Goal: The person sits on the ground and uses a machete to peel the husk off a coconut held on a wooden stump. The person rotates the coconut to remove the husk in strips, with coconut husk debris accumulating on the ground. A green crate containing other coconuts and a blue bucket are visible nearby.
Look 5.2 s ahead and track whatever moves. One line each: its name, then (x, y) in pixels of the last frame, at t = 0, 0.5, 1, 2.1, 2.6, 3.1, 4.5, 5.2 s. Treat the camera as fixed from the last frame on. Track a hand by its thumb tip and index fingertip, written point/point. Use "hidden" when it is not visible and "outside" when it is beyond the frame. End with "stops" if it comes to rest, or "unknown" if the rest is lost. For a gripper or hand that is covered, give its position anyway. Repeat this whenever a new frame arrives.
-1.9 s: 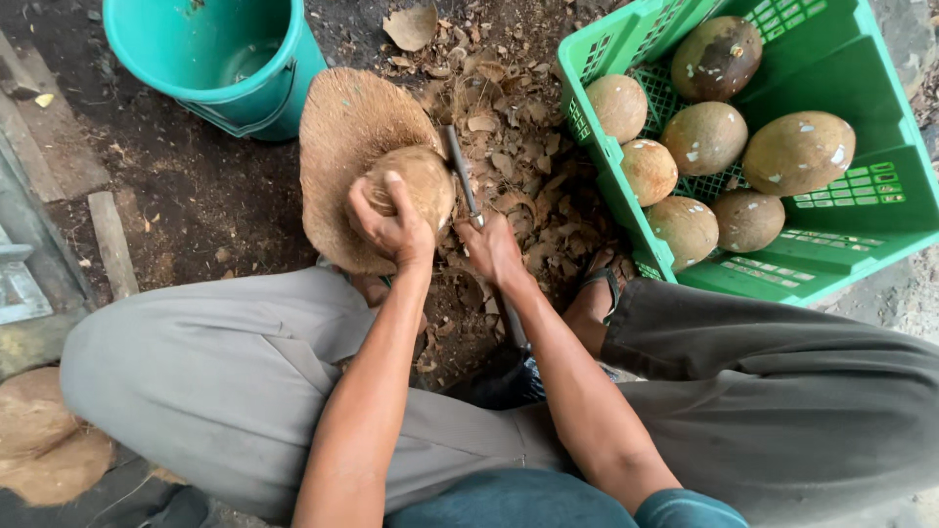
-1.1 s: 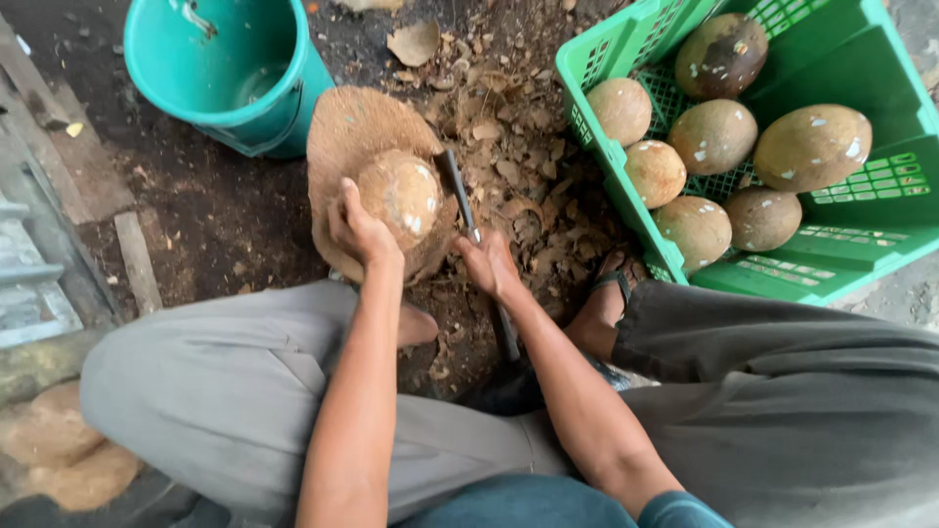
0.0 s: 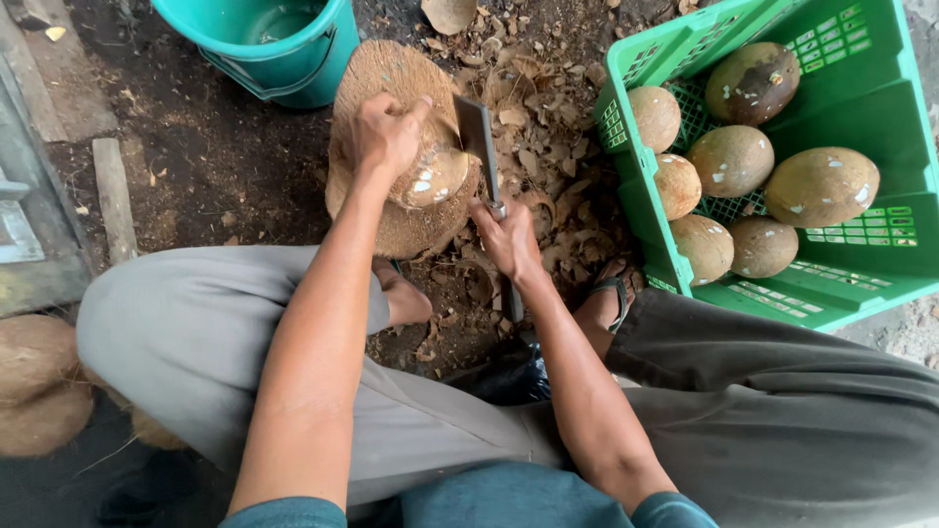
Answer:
brown coconut with white chipped spots: (423, 161) (423, 167) (426, 161) (428, 180) (406, 173) (416, 183) (419, 165) (420, 174)
machete with dark handle: (491, 188) (502, 187) (521, 163) (498, 221) (484, 211) (493, 198) (514, 168) (490, 206)
left hand: (425, 103)/(398, 128) (421, 109)/(408, 124) (420, 114)/(410, 126) (420, 116)/(404, 126) (367, 133)/(367, 140) (417, 138)/(392, 136) (403, 147)/(386, 147) (406, 146)/(386, 144)
right hand: (479, 201)/(488, 225) (479, 197)/(488, 227) (488, 180)/(494, 214) (474, 219)/(483, 241) (468, 228)/(479, 247) (475, 211)/(479, 234) (485, 198)/(494, 232) (475, 224)/(486, 247)

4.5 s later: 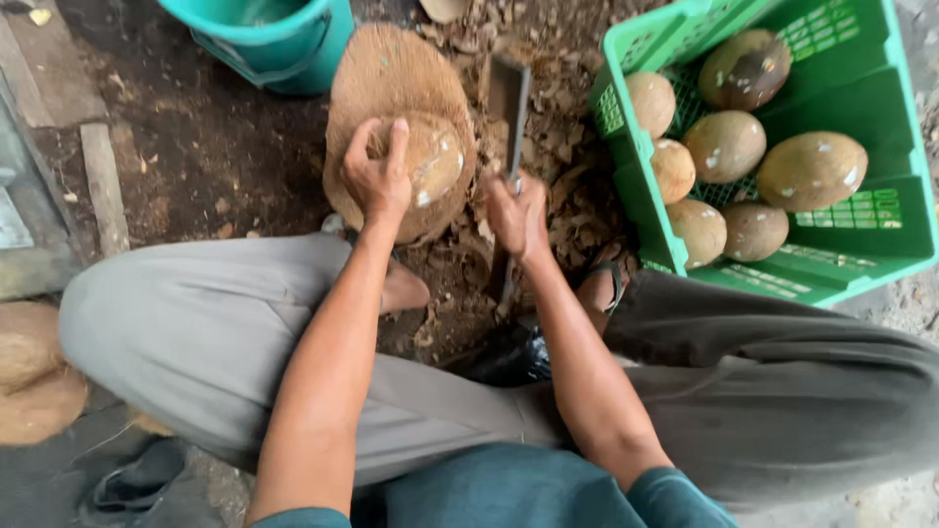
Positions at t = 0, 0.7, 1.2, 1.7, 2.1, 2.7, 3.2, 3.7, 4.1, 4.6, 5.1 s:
brown coconut with white chipped spots: (420, 158) (420, 168) (422, 174) (417, 179) (416, 178) (412, 175) (405, 172) (406, 177) (404, 175) (410, 165) (406, 174)
machete with dark handle: (514, 161) (489, 200) (489, 201) (484, 202) (513, 170) (490, 210) (479, 193) (473, 199) (465, 203) (489, 164) (508, 175)
left hand: (404, 140)/(386, 141) (407, 139)/(387, 138) (411, 141)/(388, 136) (435, 152)/(387, 131) (419, 151)/(380, 138) (411, 148)/(361, 151) (401, 122)/(373, 129) (390, 121)/(371, 128) (393, 120)/(373, 127) (387, 123)/(375, 127) (383, 127)/(372, 130)
right hand: (486, 191)/(494, 225) (474, 218)/(485, 241) (470, 218)/(485, 242) (464, 218)/(475, 243) (483, 188)/(488, 222) (471, 230)/(487, 251) (462, 203)/(477, 238) (453, 211)/(470, 240) (449, 212)/(469, 237) (462, 189)/(475, 220) (469, 198)/(475, 228)

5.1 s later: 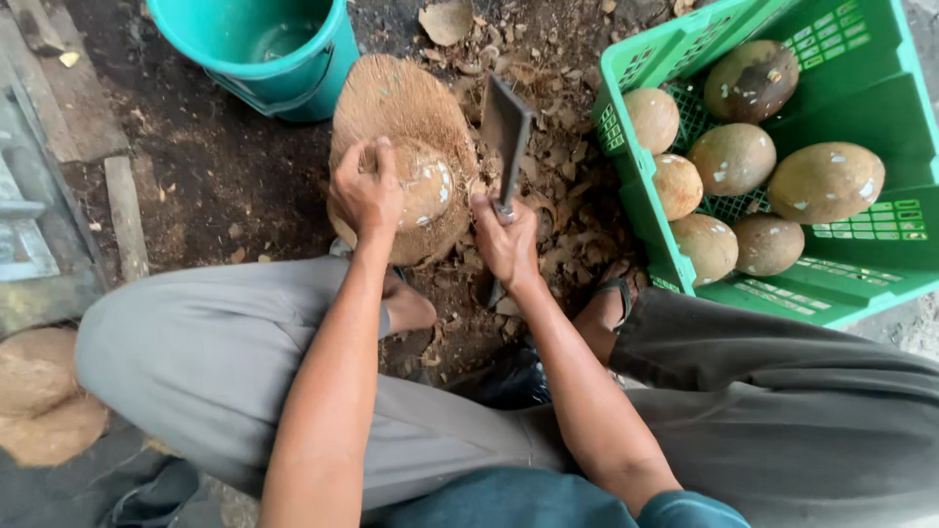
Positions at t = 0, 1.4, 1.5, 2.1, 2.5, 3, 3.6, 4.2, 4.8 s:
machete with dark handle: (509, 183) (470, 207) (470, 215) (477, 207) (516, 181) (520, 183) (480, 220) (495, 217) (494, 208)
left hand: (384, 137)/(374, 140) (408, 150)/(363, 144) (414, 150)/(367, 138) (409, 151)/(373, 131) (415, 148)/(390, 139) (415, 153)/(390, 144) (412, 152)/(388, 144) (446, 164)/(405, 147) (417, 123)/(410, 134)
right hand: (470, 207)/(476, 237) (452, 231)/(466, 250) (451, 229)/(467, 249) (464, 226)/(477, 244) (488, 192)/(492, 222) (486, 202)/(489, 227) (460, 236)/(470, 254) (479, 233)/(486, 240) (472, 216)/(486, 245)

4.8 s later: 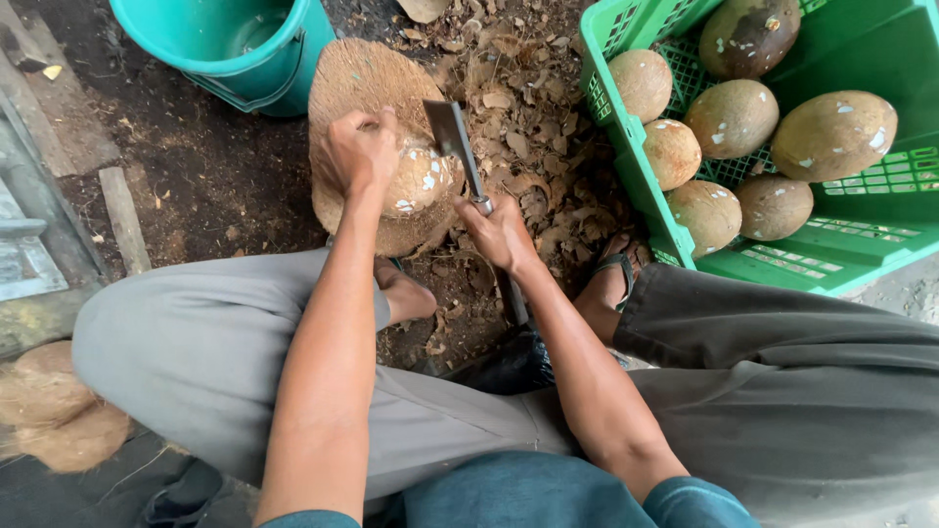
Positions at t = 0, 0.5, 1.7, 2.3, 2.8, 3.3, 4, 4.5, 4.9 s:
machete with dark handle: (477, 191) (476, 171) (483, 153) (467, 189) (480, 194) (483, 199) (508, 157) (497, 169) (502, 147)
left hand: (389, 109)/(385, 121) (388, 111)/(381, 124) (380, 112)/(380, 127) (382, 113)/(380, 129) (381, 118)/(379, 130) (376, 120)/(370, 127) (358, 136)/(355, 142) (360, 137)/(356, 142) (372, 117)/(368, 130)
right hand: (455, 201)/(472, 230) (455, 189)/(470, 219) (462, 188)/(475, 221) (449, 205)/(466, 231) (458, 205)/(474, 232) (464, 211)/(475, 232) (473, 181)/(484, 209) (471, 197)/(480, 222) (475, 179)/(487, 206)

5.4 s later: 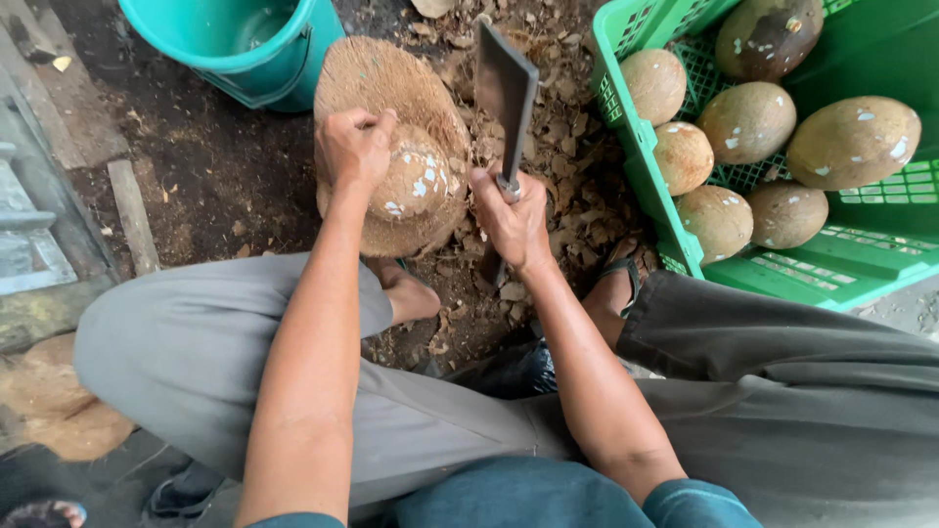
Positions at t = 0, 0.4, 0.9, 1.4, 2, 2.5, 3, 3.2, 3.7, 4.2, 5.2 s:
brown coconut with white chipped spots: (405, 172) (405, 169) (403, 185) (405, 190) (426, 163) (426, 169) (423, 162) (422, 155) (425, 165) stops
machete with dark handle: (512, 157) (514, 149) (480, 200) (519, 190) (539, 161) (530, 169) (491, 192) (504, 170) (491, 195) (497, 197) (492, 190)
left hand: (391, 111)/(387, 121) (390, 111)/(389, 130) (407, 124)/(383, 133) (439, 168)/(385, 144) (432, 122)/(410, 114) (426, 121)/(406, 112) (425, 122)/(411, 113) (420, 124)/(405, 113) (421, 124)/(400, 111) (451, 139)/(394, 109) (423, 126)/(389, 123)
right hand: (472, 176)/(481, 213) (479, 175)/(489, 206) (459, 209)/(479, 234) (506, 207)/(522, 217) (514, 178)/(516, 196) (493, 177)/(498, 210) (477, 200)/(490, 225) (480, 194)/(493, 221) (469, 203)/(481, 232) stops

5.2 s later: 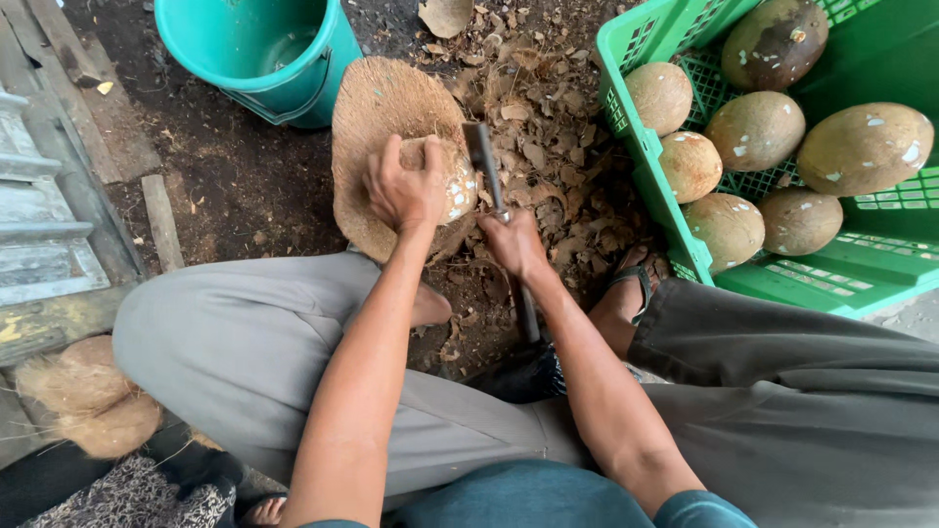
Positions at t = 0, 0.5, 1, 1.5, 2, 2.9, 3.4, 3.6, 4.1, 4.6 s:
machete with dark handle: (497, 202) (527, 175) (499, 211) (513, 205) (497, 207) (489, 205) (511, 191) (502, 209) (488, 209) (487, 213)
left hand: (430, 143)/(399, 141) (433, 150)/(393, 145) (449, 164)/(389, 143) (432, 153)/(386, 143) (416, 136)/(399, 138) (411, 156)/(391, 153) (406, 157)/(387, 159) (407, 159)/(387, 161) (414, 159)/(386, 160) (430, 174)/(387, 163)
right hand: (480, 218)/(491, 240) (491, 190)/(498, 220) (479, 222)/(490, 242) (489, 213)/(496, 238) (480, 216)/(492, 236) (475, 220)/(487, 241) (482, 206)/(489, 233) (481, 218)/(492, 241) (472, 222)/(482, 244) (473, 224)/(486, 246)

